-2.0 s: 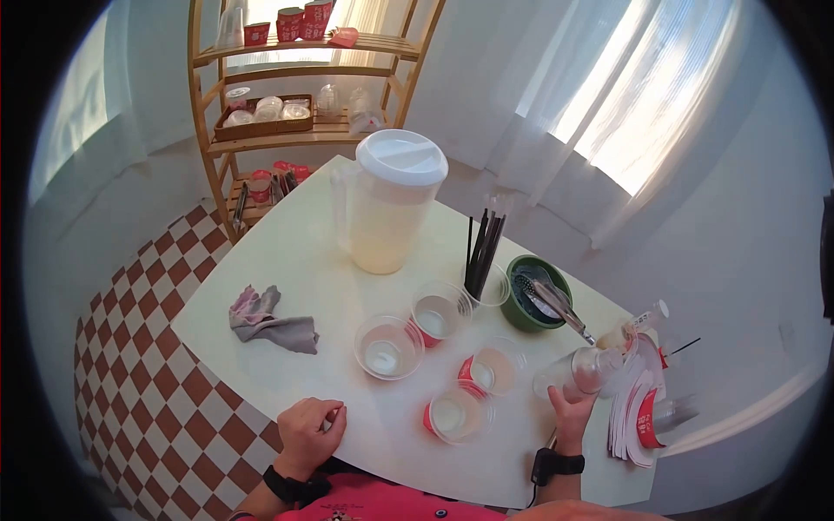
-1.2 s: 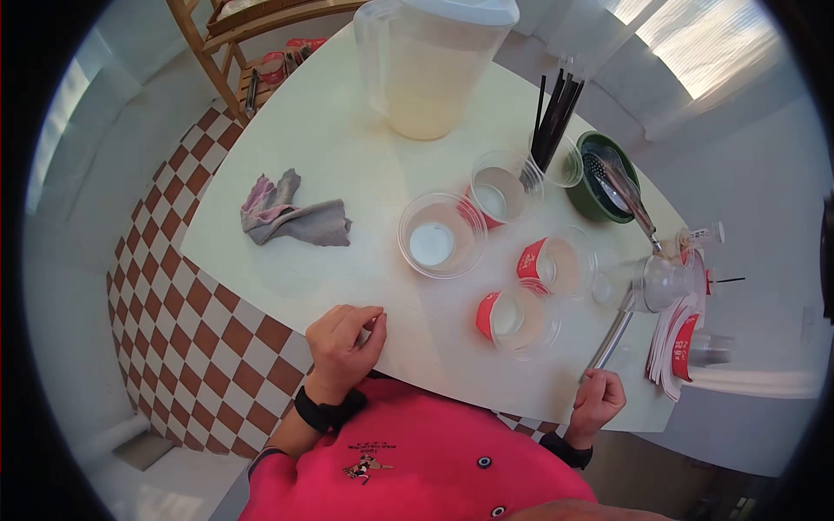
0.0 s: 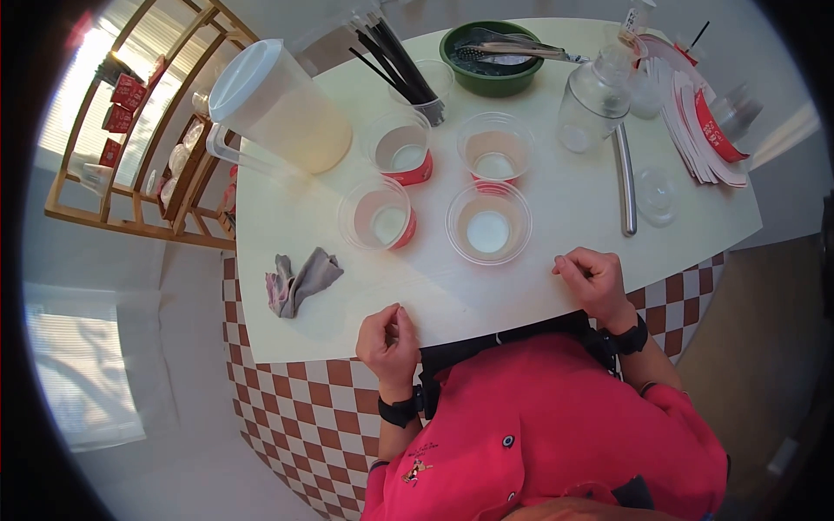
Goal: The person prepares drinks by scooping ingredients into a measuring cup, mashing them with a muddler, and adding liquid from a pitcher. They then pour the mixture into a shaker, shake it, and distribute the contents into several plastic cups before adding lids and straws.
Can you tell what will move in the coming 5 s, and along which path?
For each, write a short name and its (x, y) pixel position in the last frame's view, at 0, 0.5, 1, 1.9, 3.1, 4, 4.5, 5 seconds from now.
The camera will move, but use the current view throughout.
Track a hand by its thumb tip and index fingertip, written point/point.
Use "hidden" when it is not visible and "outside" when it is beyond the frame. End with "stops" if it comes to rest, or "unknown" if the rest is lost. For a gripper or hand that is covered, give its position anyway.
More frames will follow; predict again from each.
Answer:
clear plastic lid: (655, 195) (655, 195) (654, 193) (658, 162) (546, 172) (556, 156) stops
left hand: (399, 310)/(395, 308) (379, 306)/(380, 303) (383, 295)/(382, 291) (387, 297)/(386, 293) (531, 211)/(528, 199) (351, 107)/(356, 115) (368, 116)/(362, 121) (413, 139)/(397, 124)
right hand: (558, 263)/(561, 271) (580, 230)/(581, 229) (646, 216)/(667, 159) (648, 184)/(665, 132) (548, 232)/(541, 105) (549, 195)/(554, 102) (545, 195)/(550, 104) (543, 197)/(547, 106)

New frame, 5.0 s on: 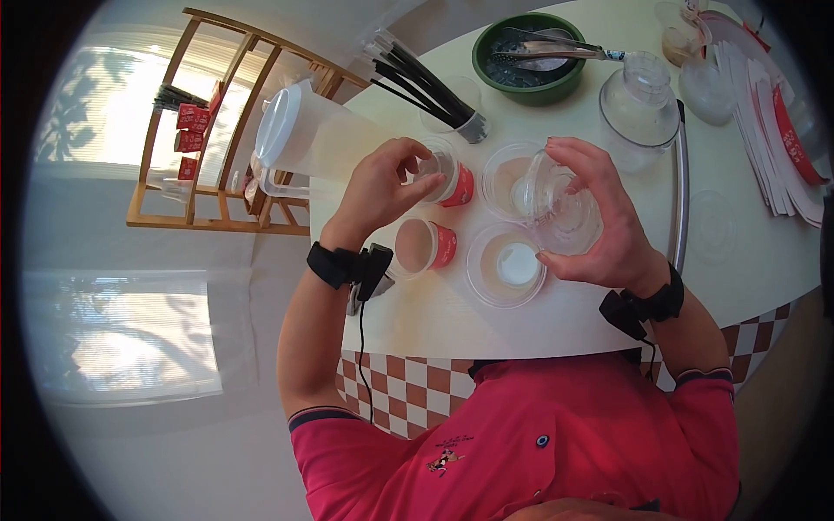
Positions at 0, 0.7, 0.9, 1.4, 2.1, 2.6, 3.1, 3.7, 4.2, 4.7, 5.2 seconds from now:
clear plastic lid: hidden hidden (547, 182) (552, 189) (553, 192) (530, 186) (506, 171) (518, 177) (518, 178) (517, 176) (512, 177)
clear plastic lid: (566, 206) (564, 205) (569, 208) (572, 207) (574, 211) (591, 194) (591, 171) (586, 172) (589, 172) (583, 176) (497, 268)
left hand: (435, 175)/(421, 159) (529, 200)/(529, 198) (523, 189)/(520, 199) (510, 178)/(516, 191) (520, 184)/(526, 194) (506, 196)/(508, 190) (468, 150)/(475, 130) (519, 178)/(507, 137) (533, 217)/(514, 161) (528, 217)/(508, 165) (451, 258)/(445, 217)
right hand: (552, 250)/(551, 150) (548, 252)/(556, 148) (548, 255)/(561, 147) (554, 261)/(564, 144) (551, 261)/(570, 146) (570, 260)/(587, 130) (574, 225)/(592, 119) (569, 220)/(584, 123) (570, 222)/(587, 124) (561, 226)/(581, 126) (522, 297)/(499, 223)

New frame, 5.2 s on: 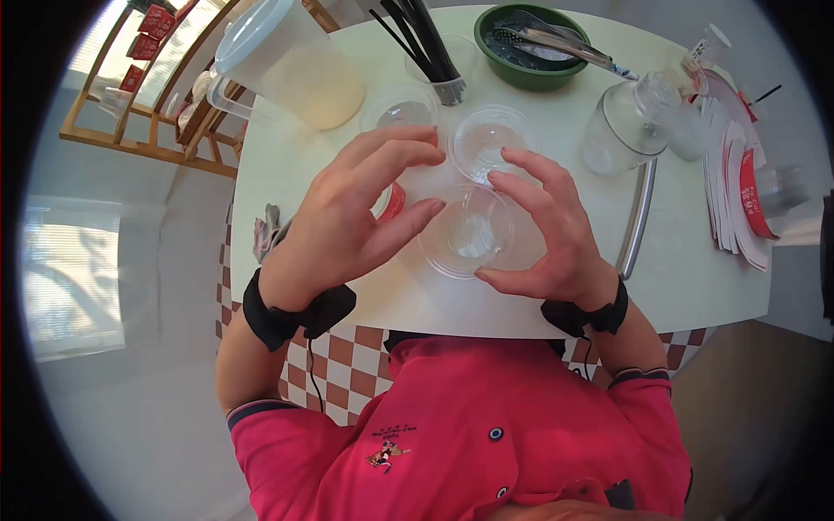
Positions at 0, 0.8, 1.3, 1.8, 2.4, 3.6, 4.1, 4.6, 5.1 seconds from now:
clear plastic lid: (469, 231) (455, 256) (472, 255) stops
clear plastic lid: hidden hidden hidden (670, 235) (587, 218) (336, 201) (344, 199) stops
left hand: (428, 207)/(437, 158) (447, 285)/(436, 217) (416, 342)/(433, 294) (415, 343)/(426, 329) (292, 227)/(294, 216) (330, 194)/(334, 160) stops
right hand: (488, 266)/(493, 180) (443, 297)/(451, 221) (612, 262)/(664, 221) (653, 254)/(683, 208) (561, 272)/(592, 147) (347, 234)/(353, 198) (356, 277)/(330, 207) (408, 290)/(402, 184) (438, 181)/(444, 101)

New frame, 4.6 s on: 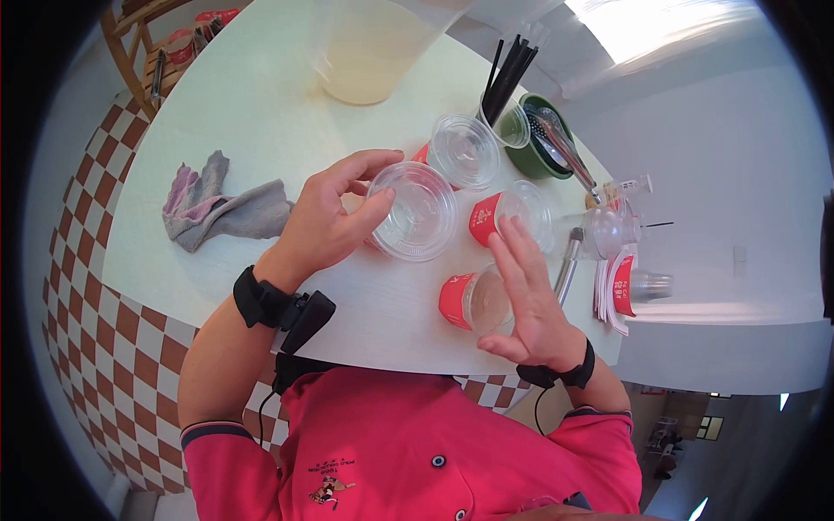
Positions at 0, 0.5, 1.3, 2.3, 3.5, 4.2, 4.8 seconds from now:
black straw: hidden hidden hidden (508, 79) (539, 93) (598, 85) (547, 100)
right hand: (475, 333)/(499, 231) (508, 236)/(535, 173) (517, 78)/(522, 71) (473, 89)/(492, 112) (528, 78)/(519, 99) (595, 65)/(563, 65) (530, 99)/(516, 112)

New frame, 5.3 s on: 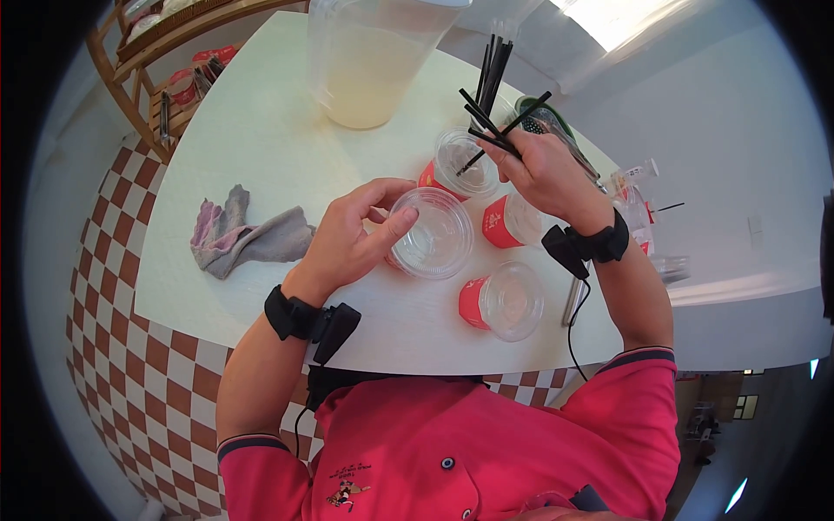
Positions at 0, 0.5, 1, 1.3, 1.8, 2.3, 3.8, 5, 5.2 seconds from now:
black straw: (504, 133) (517, 154) (479, 139) (470, 120) (511, 159) (504, 168) stops
black straw: hidden hidden hidden hidden hidden (606, 191) (556, 212) stops
black straw: hidden hidden hidden hidden hidden hidden hidden (612, 258) (568, 245)
black straw: (493, 128) (524, 147) (500, 124) (477, 129) (590, 170) (612, 197) (653, 226) (633, 259) (606, 250)
left hand: (413, 212)/(414, 189) (413, 212)/(414, 191) (409, 213)/(412, 192) (413, 215)/(414, 195) (413, 213)/(414, 194) (412, 212)/(414, 195) (415, 215)/(417, 200) stops
right hand: (488, 151)/(493, 153) (520, 164)/(526, 168) (490, 139)/(485, 133) (474, 150)/(476, 146) (571, 150)/(553, 161) (603, 172)/(582, 189) (615, 210)/(626, 188) (676, 236)/(611, 231) (613, 230)/(556, 222)

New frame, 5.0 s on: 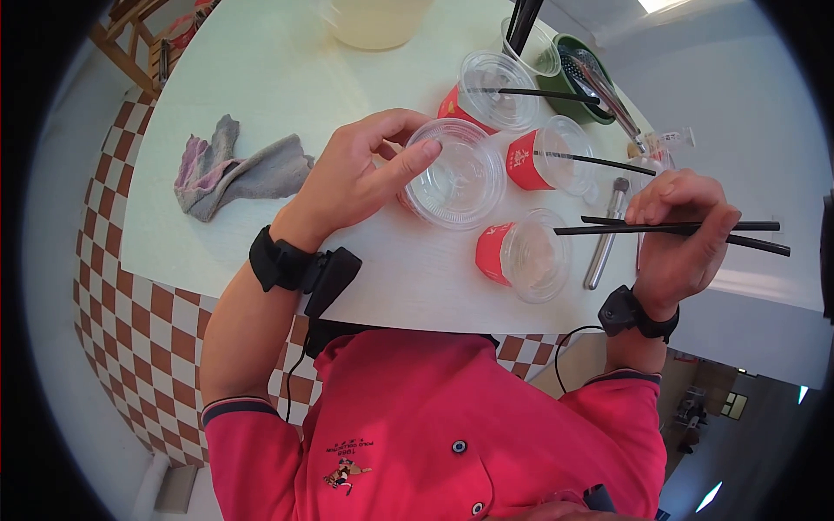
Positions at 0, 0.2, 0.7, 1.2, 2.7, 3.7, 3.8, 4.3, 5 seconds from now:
black straw: (667, 228) (626, 201) (508, 182) (514, 201) stops
black straw: (688, 233) (668, 217) (496, 184) (706, 283) (574, 264) stops
left hand: (438, 147)/(437, 132) (433, 146)/(435, 134) (440, 150)/(436, 131) (438, 148)/(439, 135) (422, 147)/(430, 133) (408, 141)/(410, 123) (406, 140)/(408, 123) (383, 129)/(394, 126) (339, 115)/(360, 113)
right hand: (742, 220)/(670, 194) (686, 194)/(611, 170) (479, 185)/(479, 167) (758, 270)/(702, 201) (646, 299)/(661, 234) (573, 272)/(555, 284) (569, 275)/(554, 283) (565, 277)/(552, 285) (558, 319)/(561, 331)

